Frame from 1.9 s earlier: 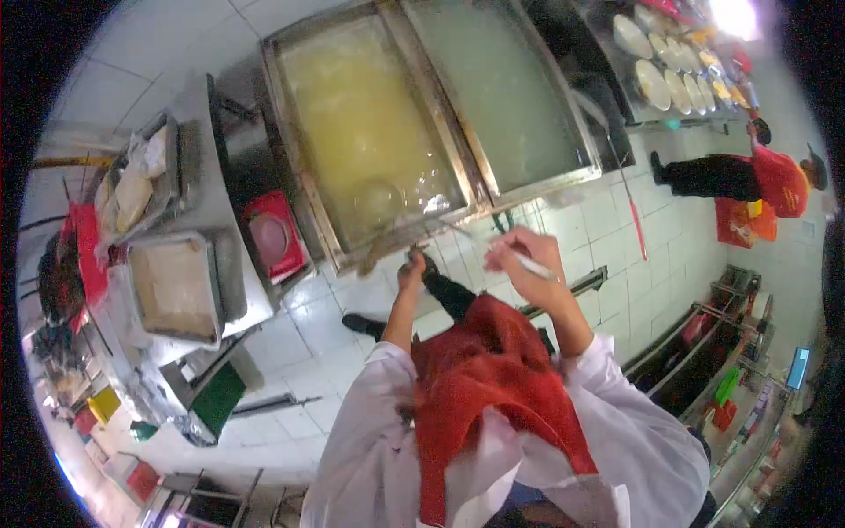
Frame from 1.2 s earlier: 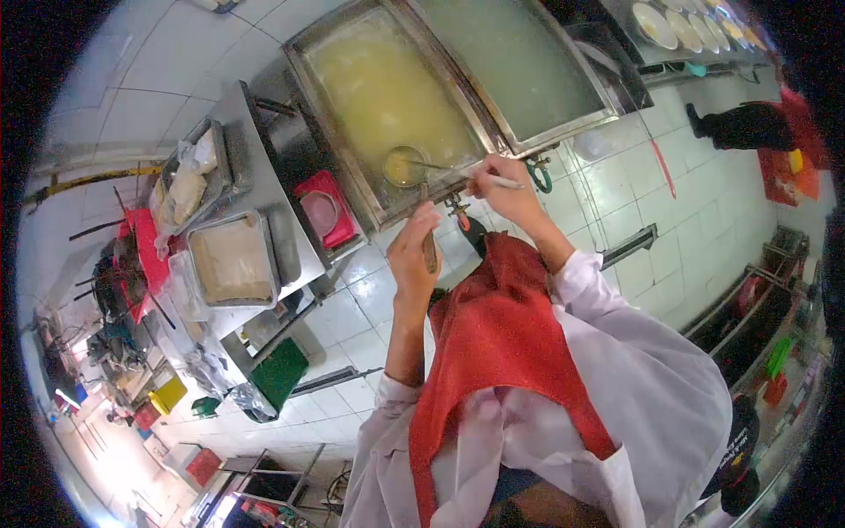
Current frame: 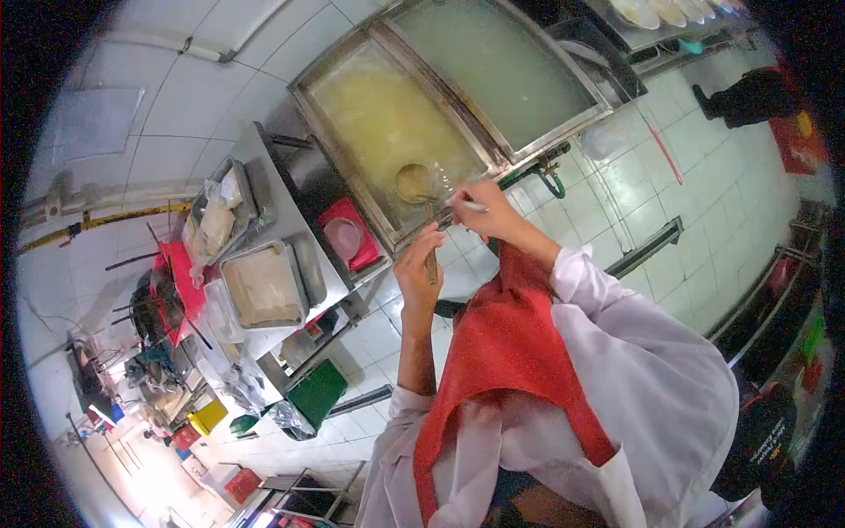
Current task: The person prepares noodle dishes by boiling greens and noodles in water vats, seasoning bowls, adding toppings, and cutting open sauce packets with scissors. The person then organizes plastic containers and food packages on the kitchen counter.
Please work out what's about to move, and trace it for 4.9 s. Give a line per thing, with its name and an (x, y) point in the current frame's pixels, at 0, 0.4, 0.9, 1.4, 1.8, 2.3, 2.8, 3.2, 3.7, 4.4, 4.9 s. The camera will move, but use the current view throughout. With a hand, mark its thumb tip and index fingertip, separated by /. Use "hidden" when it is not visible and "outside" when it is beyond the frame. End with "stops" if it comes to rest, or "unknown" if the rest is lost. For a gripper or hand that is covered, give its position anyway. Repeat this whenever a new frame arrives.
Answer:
long metal cooking fork with white handle: (452, 201) (453, 197) (471, 194) (426, 211) (243, 311) (296, 268) (302, 330) (304, 338) (306, 377) (316, 374) (315, 358)
mesh skimmer with red handle: (634, 106) (634, 106) (634, 106) (634, 106) (640, 65) (414, 90) (433, 142) (413, 158) (391, 94) (377, 94) (419, 143)
left hand: (430, 241)/(438, 238) (426, 247)/(432, 236) (403, 231)/(394, 234) (417, 175)/(458, 176) (270, 294)/(290, 279) (347, 254)/(346, 251) (326, 315)/(329, 315) (321, 318)/(323, 320) (321, 358)/(323, 358) (334, 356)/(337, 358) (332, 344)/(335, 346)
right hand: (456, 197)/(460, 200) (457, 194)/(459, 195) (481, 194)/(486, 196) (610, 148)/(612, 116) (662, 152)/(663, 142) (473, 133)/(458, 111) (471, 183)/(471, 184) (456, 167)/(456, 174) (415, 108)/(423, 115) (446, 87)/(439, 81) (506, 144)/(497, 145)

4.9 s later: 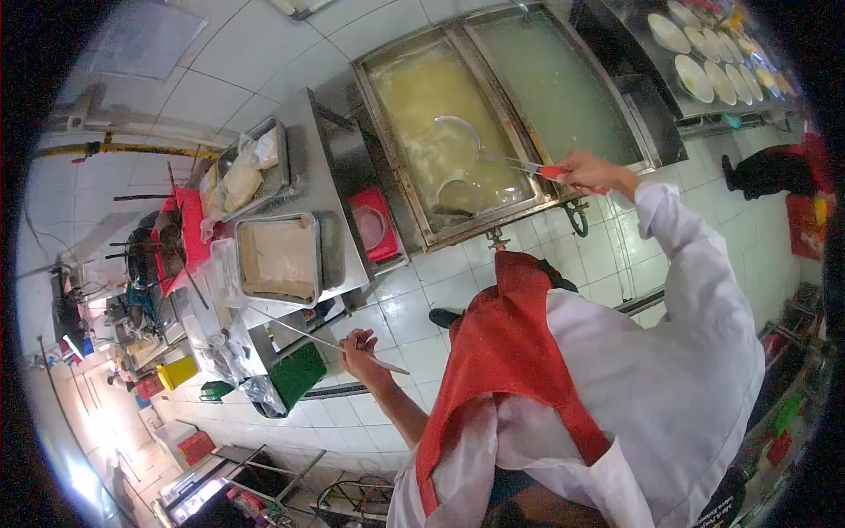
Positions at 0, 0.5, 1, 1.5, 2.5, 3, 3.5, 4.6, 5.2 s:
long metal cooking fork with white handle: (330, 343) (335, 324) (348, 319) (344, 332) (370, 283) (288, 291) (611, 272) hidden hidden
mesh skimmer with red handle: (486, 156) (486, 145) (507, 131) (520, 186) (550, 186) (675, 164) (644, 153) stops
left hand: (350, 332)/(353, 335) (363, 315)/(365, 318) (374, 311)/(378, 312) (365, 323)/(370, 325) (373, 268)/(382, 275) (268, 290)/(286, 279) (629, 267)/(627, 262) (688, 97)/(678, 97) (706, 80)/(699, 77)
right hand: (565, 179)/(554, 177) (558, 180)/(545, 172) (579, 174)/(569, 157) (572, 237)/(572, 229) (655, 253)/(642, 238) (698, 231)/(699, 222) (680, 287)/(688, 278) (752, 223)/(750, 219) unknown

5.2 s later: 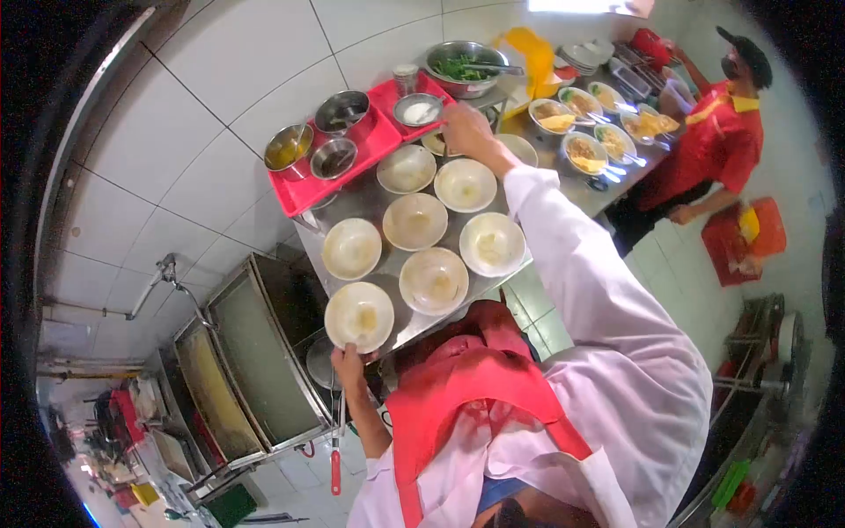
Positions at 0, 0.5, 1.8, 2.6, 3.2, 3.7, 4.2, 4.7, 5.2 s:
white ceramic bowl: (359, 317) (390, 196) (390, 146) (364, 151) (364, 142) (354, 154) (318, 204) (320, 218) (315, 214)
small metal seasoning spoon: (429, 112) (425, 113) (414, 103) hidden hidden (420, 105) stops
seasoning shaker with white lid: (405, 79) (405, 79) (405, 79) (350, 84) (362, 108) (374, 70) (384, 81) stops
short metal sauce spoon: hidden hidden hidden hidden hidden hidden (343, 153) (324, 162) (340, 153)
left hand: (353, 337)/(354, 327) (378, 221)/(380, 220) (372, 164)/(383, 168) (350, 171)/(360, 175) (351, 160)/(358, 160) (343, 177)/(349, 176) (315, 230)/(319, 224) (315, 241)/(321, 238) (311, 238)/(315, 233)
right hand: (446, 123)/(441, 119) (432, 104)/(432, 103) (420, 100)/(423, 93) (361, 86)/(350, 70) (371, 106)/(350, 105) (384, 76)/(373, 54) (357, 108)/(351, 99) (338, 153)/(339, 152) (346, 139)/(351, 137)

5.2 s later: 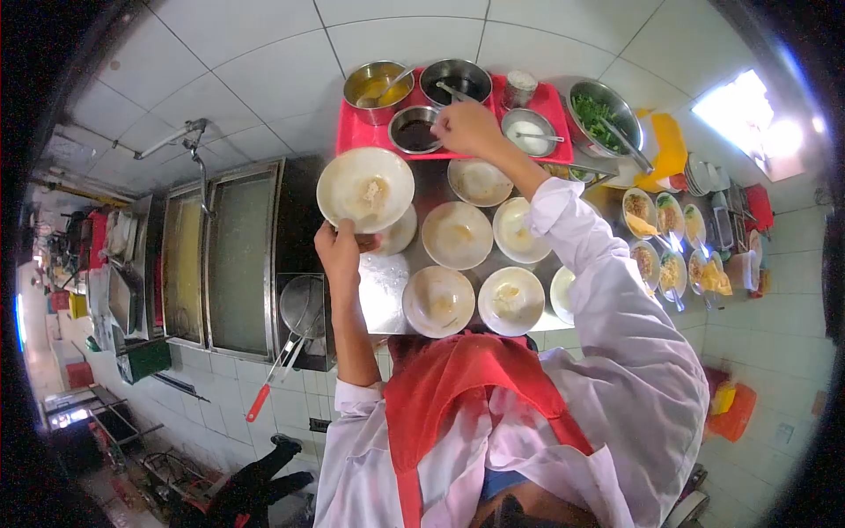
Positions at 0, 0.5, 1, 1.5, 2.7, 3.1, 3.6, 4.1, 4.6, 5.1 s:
white ceramic bowl: (366, 190) (369, 184) (372, 179) (393, 127) (341, 149) (335, 155) (331, 147) (318, 165) (327, 274) (359, 302)
small metal sauce ladle: (454, 91) (455, 88) (463, 88) (463, 73) hidden hidden (474, 88) stops
small metal oil ladle: (389, 84) (389, 84) (389, 84) (389, 84) (398, 78) (399, 87) (368, 107) (389, 90) stops
left hand: (348, 214)/(356, 208) (350, 210)/(358, 206) (351, 201)/(360, 199) (370, 142)/(380, 145) (326, 173)/(338, 172) (318, 180)/(332, 178) (313, 170)/(328, 169) (298, 194)/(310, 190) (317, 303)/(320, 294) (356, 325)/(355, 317)
right hand: (444, 121)/(450, 122) (472, 80)/(478, 79) (474, 83)/(482, 81) (490, 58)/(497, 60) (418, 66)/(422, 58) (413, 73)/(419, 72) (396, 92)/(401, 90) (408, 103)/(410, 103) (424, 122)/(439, 119) (595, 165)/(609, 155)

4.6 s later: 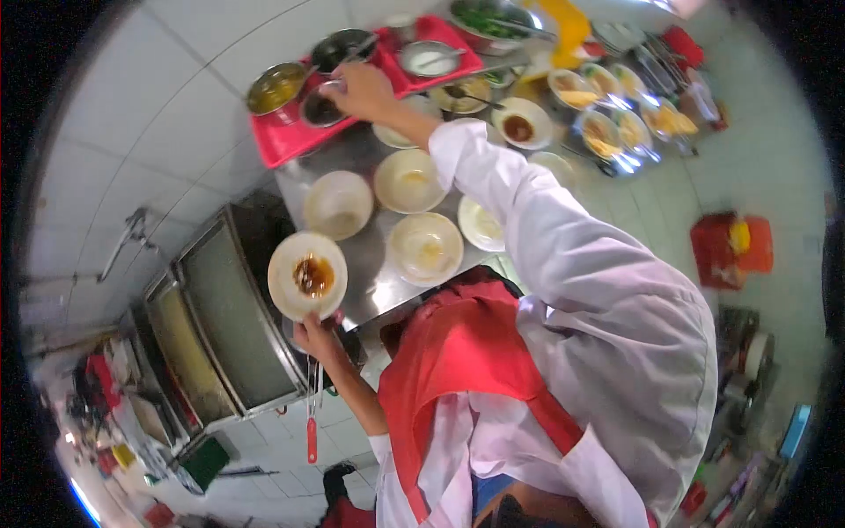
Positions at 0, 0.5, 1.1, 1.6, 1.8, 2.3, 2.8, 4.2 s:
white ceramic bowl: (308, 276) (356, 288) stops
steel bowl of greens: (494, 18) (494, 18) (494, 18) (498, 27) (509, 35) (523, 33) stops
metal tongs: (526, 29) (526, 29) (536, 15) (542, 12) (546, 13) (565, 12) (551, 18) (640, 121)
left hand: (310, 305)/(309, 296) (360, 313)/(356, 307) (459, 144)/(448, 140) (518, 41)/(506, 34) (523, 48)/(511, 43) (526, 47)/(528, 56) (540, 52)/(542, 59) (534, 57)/(529, 58)
right hand: (325, 89)/(339, 82) (500, 51)/(507, 38) (559, 24)/(557, 24) (562, 14)/(557, 12) (564, 16)/(559, 14) (586, 14)/(584, 16) (572, 20)/(571, 19) (656, 143)/(655, 143)

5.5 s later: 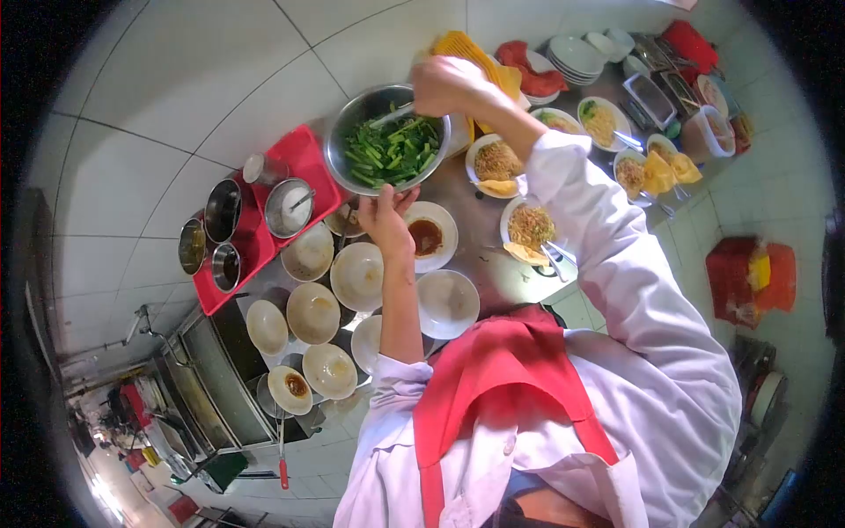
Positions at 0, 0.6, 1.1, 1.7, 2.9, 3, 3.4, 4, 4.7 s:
metal tongs: (395, 115) (402, 100) (424, 110) (440, 86) (563, 125) (565, 124) (569, 109) (434, 127) (439, 125)
right hand: (427, 98)/(432, 92) (440, 95)/(445, 86) (468, 99)/(470, 90) (493, 83)/(494, 75) (589, 136)/(591, 134) (590, 130)/(593, 129) (591, 114)/(597, 127) (454, 116)/(471, 136) (474, 133)/(481, 125)

